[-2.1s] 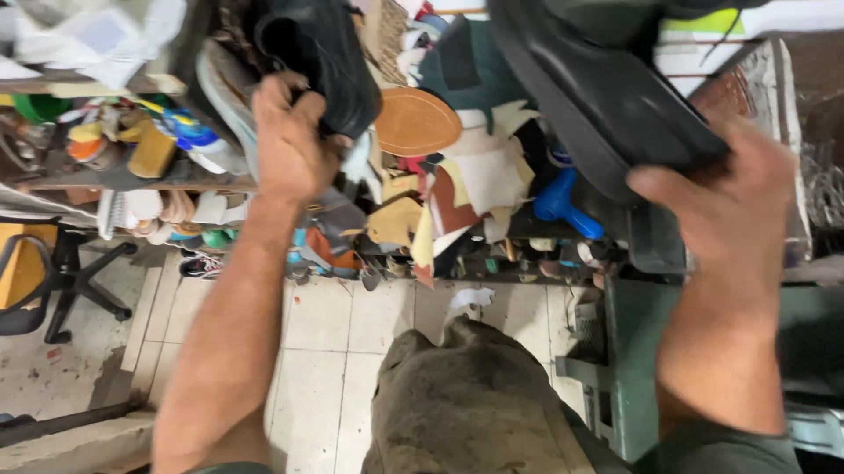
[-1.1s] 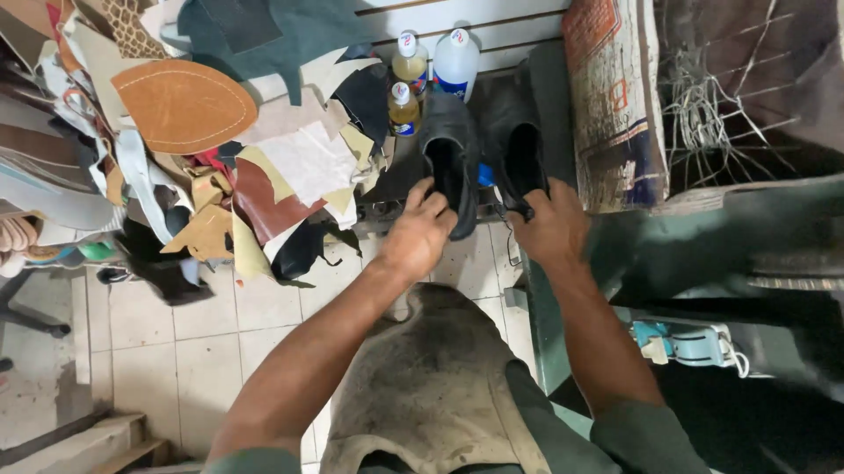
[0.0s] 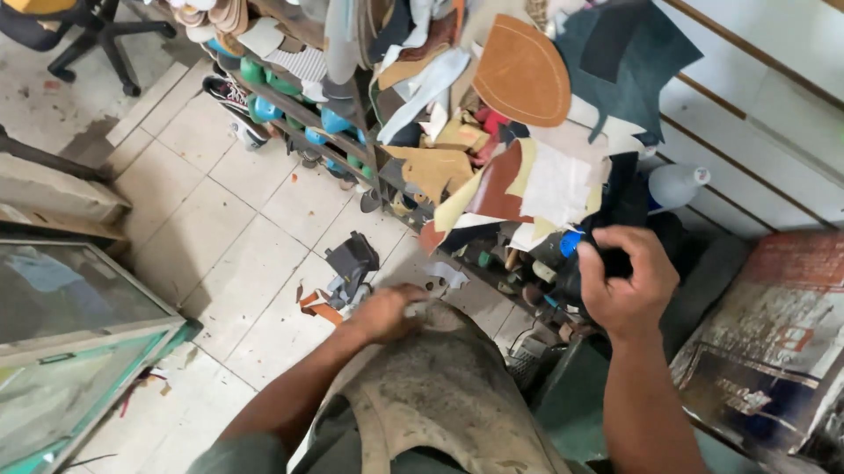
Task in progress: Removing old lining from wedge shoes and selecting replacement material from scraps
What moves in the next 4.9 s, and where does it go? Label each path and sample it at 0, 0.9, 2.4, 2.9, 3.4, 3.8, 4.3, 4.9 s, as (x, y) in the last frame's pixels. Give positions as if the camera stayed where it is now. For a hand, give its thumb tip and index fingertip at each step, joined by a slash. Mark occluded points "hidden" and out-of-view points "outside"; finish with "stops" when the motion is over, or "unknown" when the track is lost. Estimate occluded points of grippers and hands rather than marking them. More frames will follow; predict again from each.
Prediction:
brown leather piece with yellow backing: (496, 187) (496, 187) (533, 83) (521, 75) (323, 30) (241, 105) (290, 216) (317, 212)
pale pink and white leather scraps: (557, 182) (549, 148) (604, 172) (604, 172) (604, 172) (561, 112) (609, 95) (451, 60)
left hand: (419, 322)/(427, 300) (307, 293)/(308, 273) (443, 94)/(458, 75) (454, 66)/(450, 56) outside (202, 94)/(196, 67) (260, 210)/(250, 193) (288, 201)/(292, 192)
right hand: (581, 237)/(601, 234) (554, 53)/(577, 32) outside/(661, 7) (602, 12)/(591, 18) (617, 148)/(616, 132) (517, 152)/(575, 87) (602, 8)/outside (440, 149)/(459, 75)

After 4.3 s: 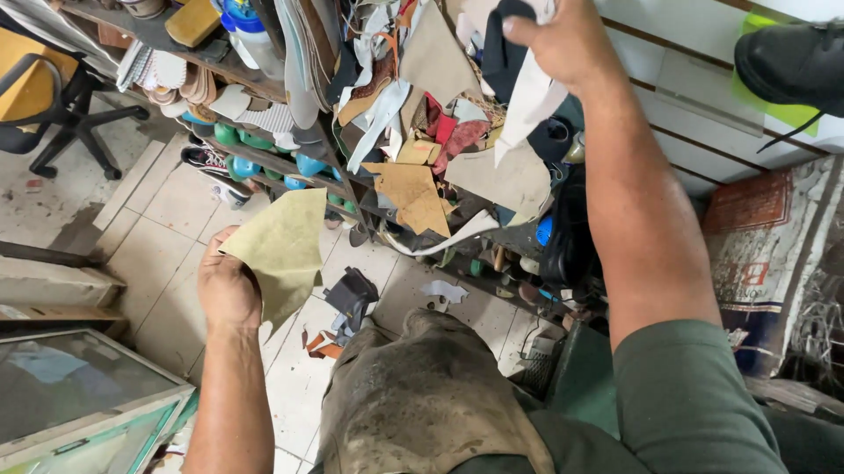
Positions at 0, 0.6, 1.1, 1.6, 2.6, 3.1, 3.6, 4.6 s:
brown leather piece with yellow backing: (281, 250) (305, 244) (330, 237) (410, 192) (287, 144) (274, 197) (209, 303) (263, 277)
black leather piece: hidden (547, 139) (541, 139) (511, 59) outside (309, 168) (231, 336) (280, 317)
pale pink and white leather scraps: (530, 92) (396, 89) (453, 154) (453, 154) (453, 154) (453, 154) (456, 163) (503, 73)
left hand: (252, 249)/(241, 235) (277, 238)/(279, 229) (311, 234)/(312, 223) (392, 178)/(399, 147) (293, 155)/(307, 130) (286, 212)/(308, 182) (197, 293)/(193, 275) (272, 278)/(256, 255)
right hand: (505, 25)/outside (401, 164)/(403, 100) (538, 156)/(547, 115) (590, 24)/(587, 24) outside (322, 270)/(290, 267) (479, 148)/(487, 132) (530, 91)/(513, 81)

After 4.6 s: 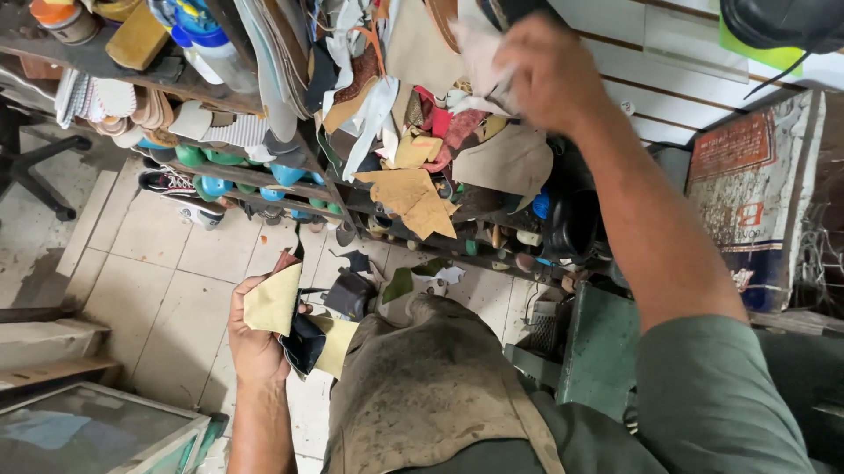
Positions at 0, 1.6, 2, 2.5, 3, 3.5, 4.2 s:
brown leather piece with yellow backing: (273, 303) (298, 303) (300, 296) (295, 301) (285, 306) (319, 294) (236, 330)
black leather piece: (302, 342) (322, 350) (321, 346) (316, 349) (309, 352) (360, 319) (276, 367)
pale pink and white leather scraps: (483, 53) outside (495, 49) outside stops
off-white pointed leather piece: (504, 165) hidden hidden (441, 55) (495, 4) (268, 282) (230, 336)
left hand: (286, 304)/(264, 284) (309, 314)/(285, 285) (312, 307)/(287, 277) (310, 314)/(282, 283) (303, 315)/(273, 286) (343, 299)/(319, 253) (256, 344)/(243, 313)
right hand: (521, 71)/(501, 62) outside (542, 14)/outside (460, 78)/(449, 25) outside (345, 274)/(336, 264) (354, 58)/(321, 33)

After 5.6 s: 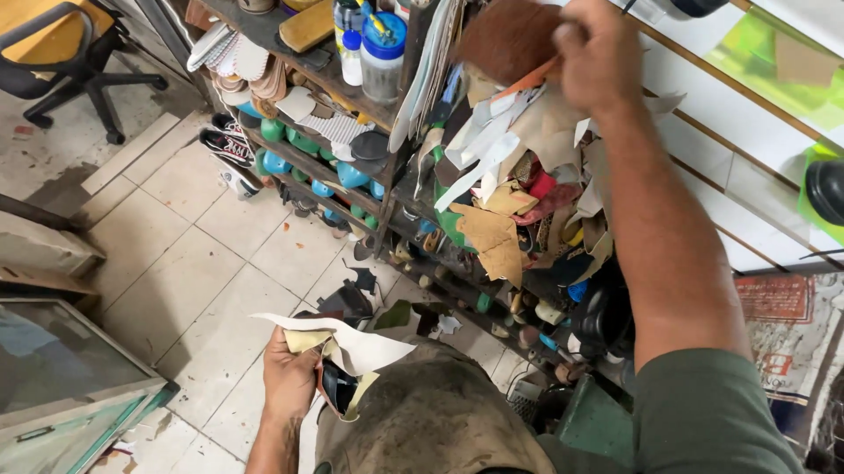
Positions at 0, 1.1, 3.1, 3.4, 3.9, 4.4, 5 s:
brown leather piece with yellow backing: (306, 342) (326, 309) (335, 307) (333, 317) (322, 325) stops
black leather piece: (338, 388) (348, 358) (358, 355) (355, 366) (347, 372) stops
off-white pointed leather piece: (356, 345) (374, 323) (381, 321) (380, 329) (369, 335) stops
dark red-brown textured leather piece: (512, 39) (616, 196) stops
grey and cream leather scraps: hidden hidden (530, 79) (530, 79) (592, 62) (557, 109) (560, 114)
left hand: (325, 347)/(318, 320) (346, 318)/(340, 294) (351, 310)/(350, 292) (352, 319)/(350, 300) (341, 325)/(335, 306) (341, 324)/(335, 305) (341, 325)/(335, 299)
right hand: (563, 35)/(555, 24) (483, 134)/(479, 127) outside (548, 108)/(586, 65) (666, 17)/(626, 17) (598, 86)/(606, 66) (597, 95)/(605, 65)

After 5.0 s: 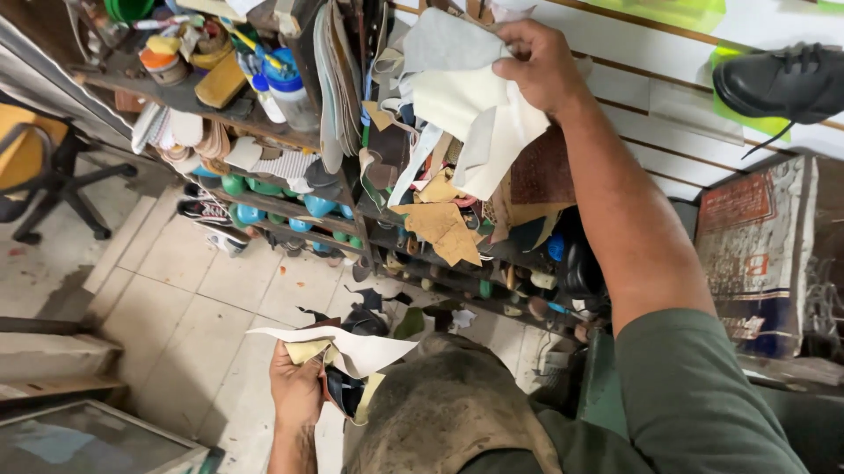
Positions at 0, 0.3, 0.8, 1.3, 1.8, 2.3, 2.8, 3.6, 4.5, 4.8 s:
brown leather piece with yellow backing: (307, 352) (308, 305) (370, 409) (341, 416) (343, 413) (352, 425) (369, 422) (394, 391) hidden hidden
black leather piece: (343, 390) (352, 346) hidden hidden hidden hidden hidden hidden hidden hidden
off-white pointed leather piece: (359, 349) (365, 298) hidden hidden hidden hidden hidden hidden hidden hidden
grey and cream leather scraps: (468, 95) (436, 60) (331, 317) (321, 340) (334, 339) (341, 351) (364, 352) (397, 324) (432, 299) (442, 205)
mottled red leather piece: hidden (474, 182) (474, 182) (474, 182) (474, 182) (474, 182) (474, 182) (454, 159) outside outside
left hand: (327, 350)/(314, 327) (329, 314)/(313, 276) (328, 340)/(321, 339) (296, 363)/(299, 349) (309, 363)/(312, 344) (318, 371)/(321, 356) (348, 367)/(346, 355) (385, 335)/(375, 321) (410, 303)/(401, 279) (418, 209)/(409, 194)
right hand: (496, 68)/(494, 38) (478, 81)/(464, 50) (337, 363)/(342, 362) (452, 216)/(450, 240) (439, 150)/(426, 115) (463, 114)/(449, 108) (490, 201)/(471, 137) (483, 122)/(484, 103) outside outside

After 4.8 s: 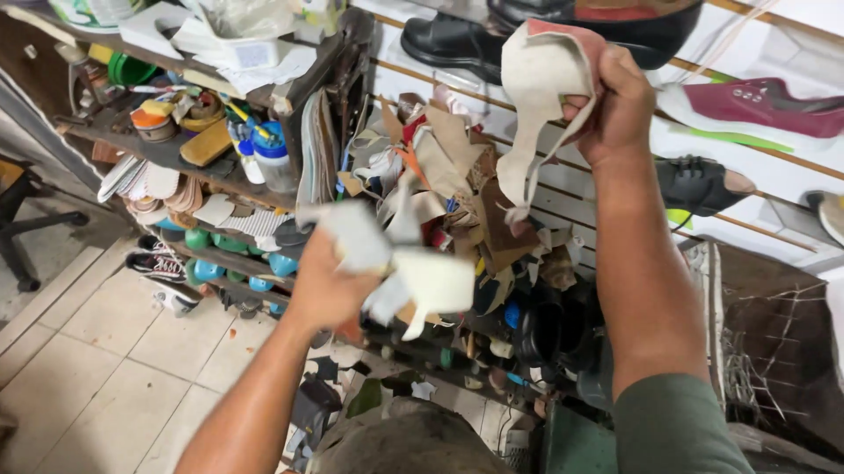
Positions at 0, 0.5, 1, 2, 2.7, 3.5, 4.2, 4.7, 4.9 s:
grey and cream leather scraps: (402, 263) (469, 221) (533, 307) hidden hidden hidden hidden hidden hidden
mottled red leather piece: (554, 86) (630, 171) (548, 224) outside outside outside outside outside outside
left hand: (380, 265)/(373, 251) (487, 179)/(466, 120) (552, 184)/(543, 157) outside outside outside unknown
right hand: (604, 51)/(595, 71) (647, 188)/(650, 197) (557, 196)/(562, 188) (53, 419)/(42, 416) outside outside outside unknown

